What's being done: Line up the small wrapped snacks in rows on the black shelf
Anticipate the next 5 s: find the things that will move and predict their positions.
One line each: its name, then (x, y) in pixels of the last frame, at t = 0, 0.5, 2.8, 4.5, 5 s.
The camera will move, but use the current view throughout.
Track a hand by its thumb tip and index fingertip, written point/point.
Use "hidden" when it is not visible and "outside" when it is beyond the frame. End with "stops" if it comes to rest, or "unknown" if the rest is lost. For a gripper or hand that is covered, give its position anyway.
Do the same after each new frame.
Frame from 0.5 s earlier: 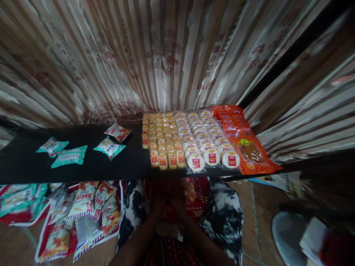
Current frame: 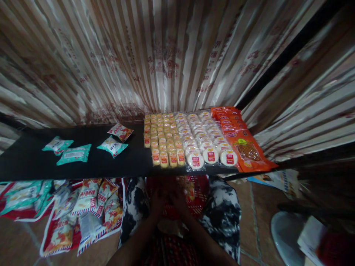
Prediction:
small yellow wrapped snack with red label: hidden (168, 196) (167, 195) (161, 194) (158, 194)
left hand: (166, 192)/(164, 189) (163, 198)/(164, 193) (164, 194)/(164, 191) (163, 194)/(165, 195) (162, 194)/(163, 197)
right hand: (170, 193)/(168, 186) (175, 191)/(173, 186) (170, 197)/(168, 195) (164, 207)/(161, 196) (161, 212)/(155, 200)

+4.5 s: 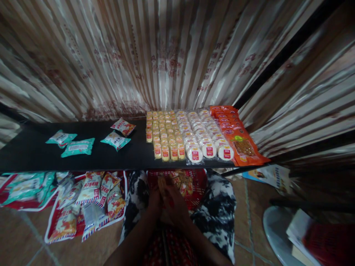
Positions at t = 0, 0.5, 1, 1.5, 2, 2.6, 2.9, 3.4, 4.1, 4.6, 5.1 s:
small yellow wrapped snack with red label: (162, 185) (160, 185) (159, 186) (160, 182) (158, 180) (150, 168) (148, 161) (146, 158) (146, 148) (147, 145) (148, 142)
left hand: (164, 186)/(166, 187) (163, 185)/(164, 189) (161, 183)/(164, 187) (155, 185)/(160, 183) (153, 183)/(154, 179) (148, 173)/(147, 168) (145, 165)/(144, 161) (143, 159)/(143, 156) (143, 152)/(143, 149) (145, 148)/(145, 146) (146, 145)/(145, 143)
right hand: (166, 197)/(163, 187) (163, 201)/(158, 189) (162, 196)/(160, 188) (163, 192)/(163, 186) (164, 188)/(161, 183) (158, 179)/(154, 172) (155, 174)/(149, 165) (151, 169)/(148, 158) (148, 163)/(147, 152) (146, 160)/(148, 150) (144, 159)/(146, 148)

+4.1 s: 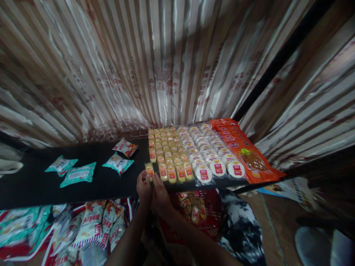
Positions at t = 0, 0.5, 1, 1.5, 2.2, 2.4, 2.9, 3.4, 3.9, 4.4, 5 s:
small yellow wrapped snack with red label: (149, 171) (151, 166) (152, 163) (153, 163) (153, 162) (153, 162) (154, 162) (155, 162) (155, 158) (155, 158) (153, 166)
left hand: (147, 175)/(147, 172) (149, 170)/(148, 167) (149, 166)/(148, 164) (150, 166)/(150, 163) (151, 169)/(151, 164) (150, 169)/(150, 164) (150, 170)/(150, 164) (149, 161)/(146, 156) (154, 159)/(149, 154) (155, 158)/(149, 153) (176, 209)/(176, 198)
right hand: (153, 188)/(152, 175) (151, 184)/(151, 172) (148, 182)/(149, 170) (149, 180)/(149, 169) (149, 178)/(149, 167) (149, 178)/(149, 167) (149, 180)/(149, 167) (172, 172)/(170, 160) (173, 169)/(172, 159) (175, 167)/(173, 156) (184, 212)/(177, 200)

